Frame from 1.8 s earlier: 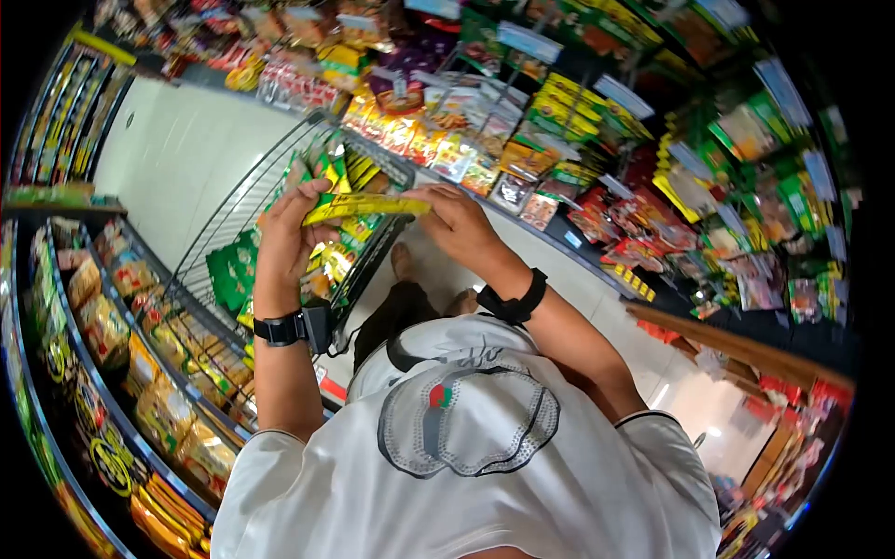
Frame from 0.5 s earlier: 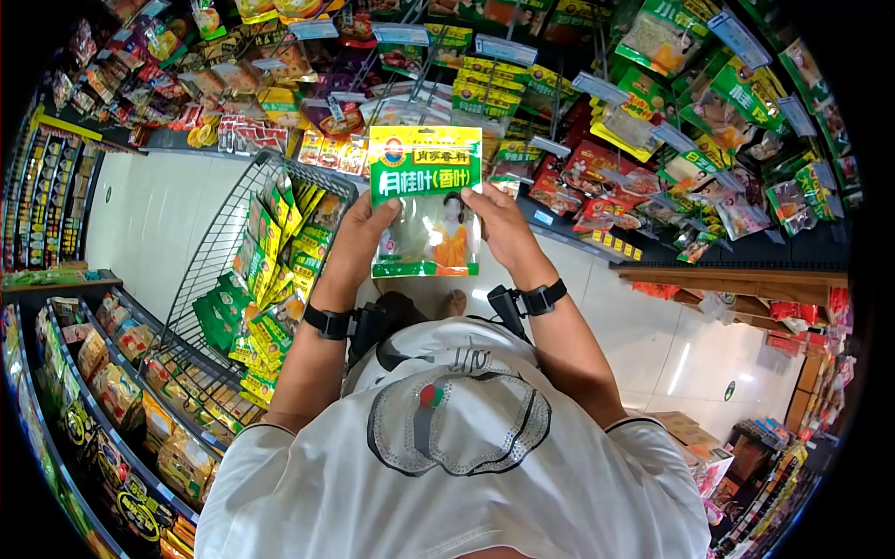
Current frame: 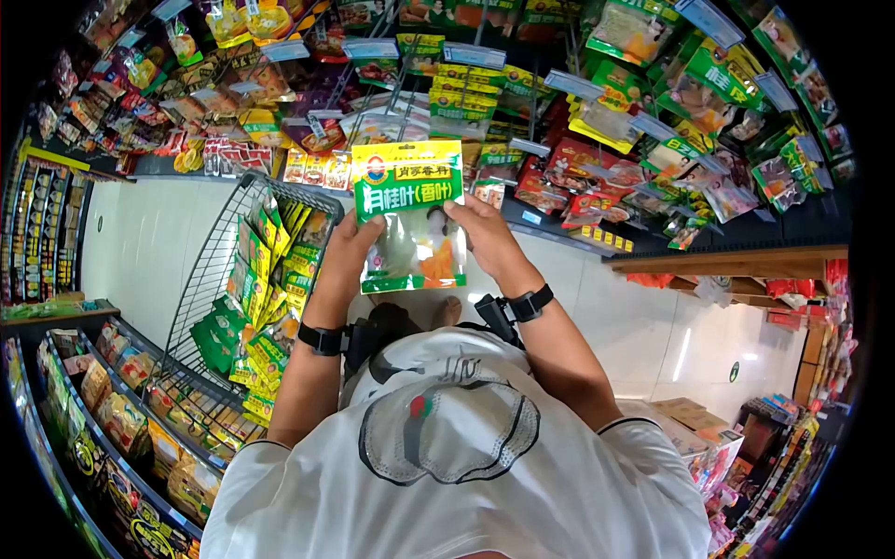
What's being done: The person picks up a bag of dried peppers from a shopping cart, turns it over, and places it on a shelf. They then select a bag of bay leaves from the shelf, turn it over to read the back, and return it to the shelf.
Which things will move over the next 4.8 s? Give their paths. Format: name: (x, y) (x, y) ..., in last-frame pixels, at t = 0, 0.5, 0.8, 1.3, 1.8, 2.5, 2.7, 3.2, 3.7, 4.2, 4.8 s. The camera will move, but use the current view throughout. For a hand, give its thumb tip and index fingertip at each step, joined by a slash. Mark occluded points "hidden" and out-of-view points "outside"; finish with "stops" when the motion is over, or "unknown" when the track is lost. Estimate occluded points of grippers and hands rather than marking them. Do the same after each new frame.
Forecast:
green and yellow bay leaf bag: (410, 217) (414, 216) (416, 214) (416, 217) (417, 220) (420, 225) (421, 226) (418, 225) (424, 224) (440, 224) (497, 234)
left hand: (379, 221)/(383, 206) (384, 218)/(389, 209) (386, 216)/(392, 211) (384, 220)/(390, 211) (385, 222)/(391, 219) (389, 225)/(397, 218) (390, 225)/(397, 220) (386, 228)/(392, 223) (389, 226)/(395, 222) (400, 223)/(403, 219) (475, 98)/(472, 82)
right hand: (449, 206)/(438, 199) (451, 205)/(440, 199) (453, 204)/(441, 201) (452, 207)/(441, 204) (454, 209)/(441, 205) (457, 215)/(445, 210) (459, 215)/(447, 211) (460, 214)/(446, 210) (460, 214)/(447, 210) (474, 218)/(461, 210) (524, 241)/(517, 236)

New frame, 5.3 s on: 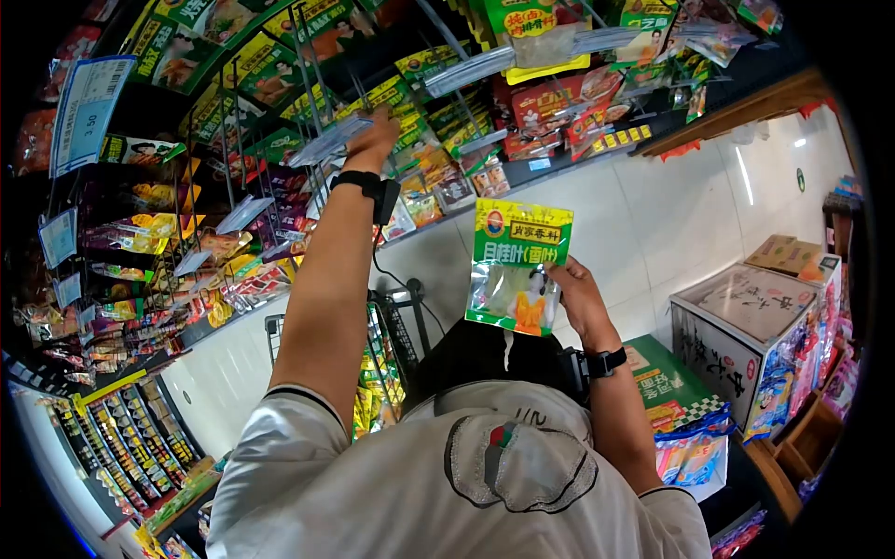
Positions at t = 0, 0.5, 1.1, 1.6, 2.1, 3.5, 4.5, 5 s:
green and yellow bay leaf bag: (517, 266) (500, 263) (501, 260) (504, 260) (511, 264) (539, 272) (526, 266) (502, 211)
pair of green and yellow bay leaf bags: (399, 123) (401, 129) (406, 147) (406, 142) (396, 158) stops
left hand: (397, 120)/(384, 105) (398, 132)/(389, 119) (401, 140)/(392, 128) (400, 150)/(389, 132) (406, 253)/(399, 241) (500, 292)/(498, 276) (492, 266)/(499, 266) (472, 213)/(471, 216)
right hand: (548, 265)/(539, 259) (531, 258)/(520, 253) (533, 256)/(522, 251) (536, 257)/(526, 252) (543, 254)/(533, 246) (580, 259)/(565, 249) (560, 251)/(548, 248) (534, 198)/(526, 193)

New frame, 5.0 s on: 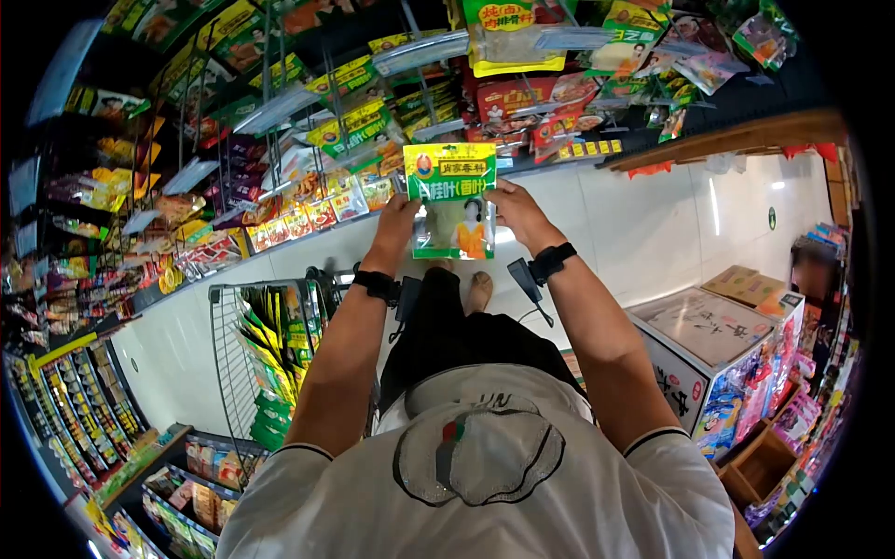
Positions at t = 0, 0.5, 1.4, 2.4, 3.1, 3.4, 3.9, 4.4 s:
green and yellow bay leaf bag: (450, 201) (450, 159) (434, 133) (408, 88) stops
left hand: (418, 199)/(418, 203) (416, 162)/(413, 168) (401, 163)/(394, 162) (334, 168)/(318, 159) (334, 155)/(317, 147) (334, 158)/(322, 152) (332, 157)/(325, 158) (342, 165)/(330, 157)
right hand: (484, 192)/(477, 186) (480, 158)/(471, 152) (466, 133)/(460, 130) (474, 163)/(469, 162) (490, 208)/(483, 206) (488, 211)/(482, 210) (486, 215)/(480, 215) (483, 216)/(476, 216)

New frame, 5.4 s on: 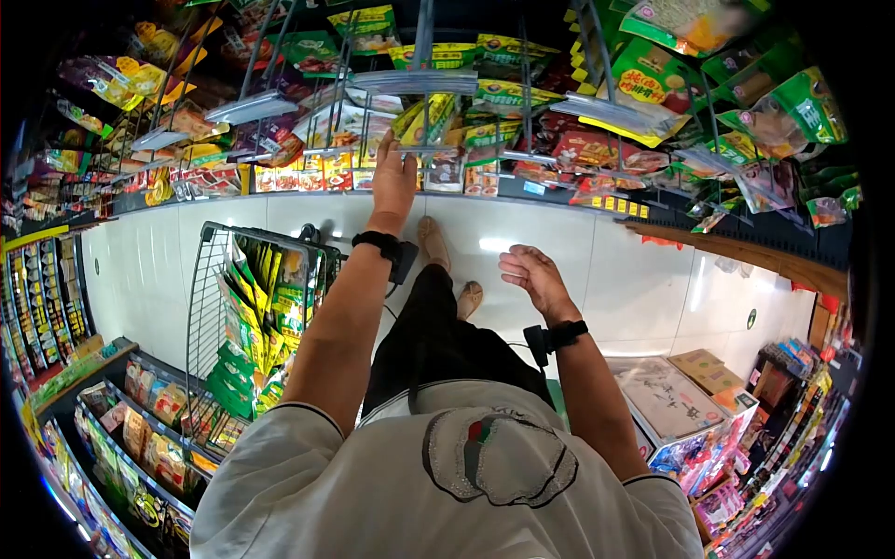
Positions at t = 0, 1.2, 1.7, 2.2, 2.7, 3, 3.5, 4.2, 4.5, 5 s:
pair of green and yellow bay leaf bags: (432, 119) (432, 123) (427, 124) (430, 120) (444, 189) (460, 255) (534, 299) (577, 340) (581, 341) (590, 339)
green spice bag with red lettering: (413, 116) (416, 119) (404, 110) (411, 109) (427, 152) (445, 201) (485, 321) (512, 349) (511, 343) (515, 335)
left hand: (410, 155)/(398, 138) (425, 150)/(405, 133) (415, 134)/(392, 121) (408, 120)/(409, 113) (405, 180)/(409, 175) (425, 227)/(430, 220) (504, 314)/(506, 258) (506, 334)/(518, 287) (502, 329)/(514, 281) (501, 319)/(516, 277)
right hand: (521, 251)/(511, 250) (514, 249)/(503, 250) (514, 250)/(503, 252) (515, 253)/(505, 256) (512, 255)/(503, 256) (505, 248)/(514, 228) (542, 284)/(511, 266) (600, 332)/(546, 307) stops

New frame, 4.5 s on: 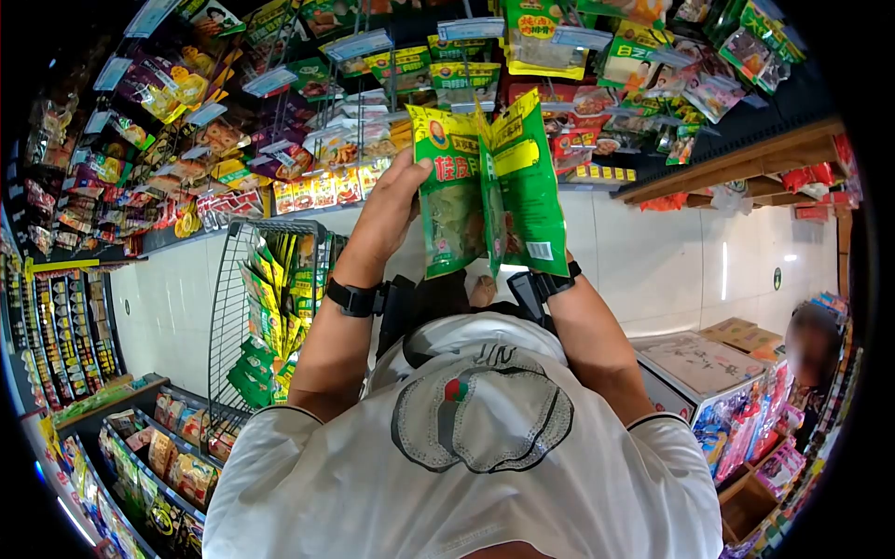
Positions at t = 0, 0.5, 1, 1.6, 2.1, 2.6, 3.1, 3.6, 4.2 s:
pair of green and yellow bay leaf bags: (517, 189) (524, 184) (483, 193) (507, 191) (474, 199) (466, 202) (468, 213) (466, 213) (482, 200)
green spice bag with red lettering: (449, 190) (454, 188) (427, 193) (443, 196) (428, 197) (421, 202) (423, 178) (404, 182) (403, 144)
left hand: (427, 162)/(440, 144) (431, 164)/(444, 145) (420, 173)/(399, 131) (466, 199)/(426, 152) (437, 182)/(443, 183) (414, 176)/(434, 182) (426, 177)/(427, 171) (395, 181)/(401, 177) (381, 145)/(386, 141)
right hand: (528, 168)/(482, 170) (526, 169)/(482, 168) (489, 179)/(458, 179) (507, 177)/(471, 176) (499, 188)/(482, 181) (502, 189)/(488, 181) (499, 193)/(482, 188) (498, 197)/(490, 192) (508, 188)/(503, 183)

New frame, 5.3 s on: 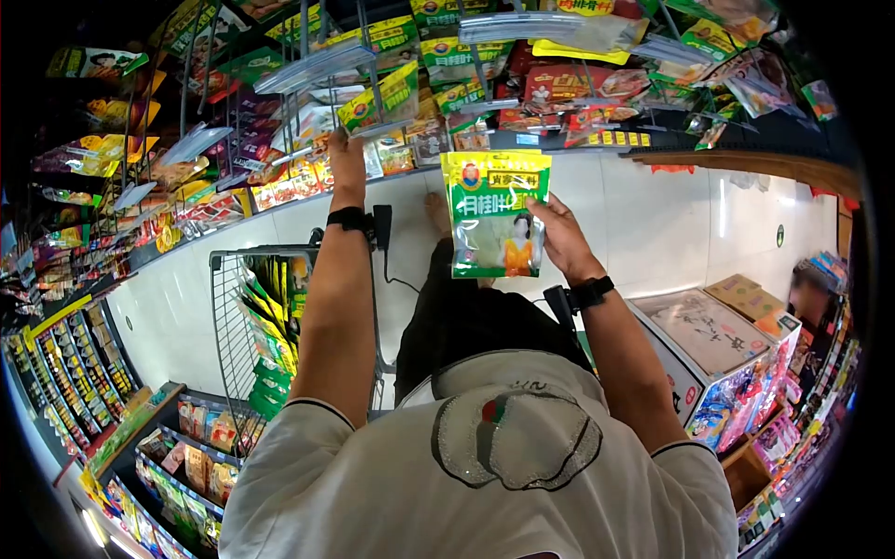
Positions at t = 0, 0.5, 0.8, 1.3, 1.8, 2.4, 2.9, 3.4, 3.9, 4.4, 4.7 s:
pair of green and yellow bay leaf bags: (496, 215) (493, 203) (487, 174) (488, 134) (484, 128) (482, 125) (485, 121) (480, 111) stops
green spice bag with red lettering: (382, 106) (385, 81) stops
left hand: (353, 135)/(350, 128) (463, 164)/(464, 158) (462, 138)/(460, 141) (460, 106)/(459, 103) (454, 100)/(452, 109) (451, 96)/(445, 102) (454, 95)/(454, 104) (448, 97)/(444, 101) (449, 112)/(424, 94) (446, 103)/(443, 106) (443, 101)/(439, 104)
right hand: (530, 202)/(523, 193) (525, 189)/(517, 182) (520, 152)/(516, 152) (520, 116)/(518, 118) (518, 106)/(517, 110) (514, 99)/(512, 100) (516, 99)/(521, 99) (517, 100)/(523, 102) (523, 98)/(524, 99) (524, 95)/(525, 93) (521, 92)/(522, 90)

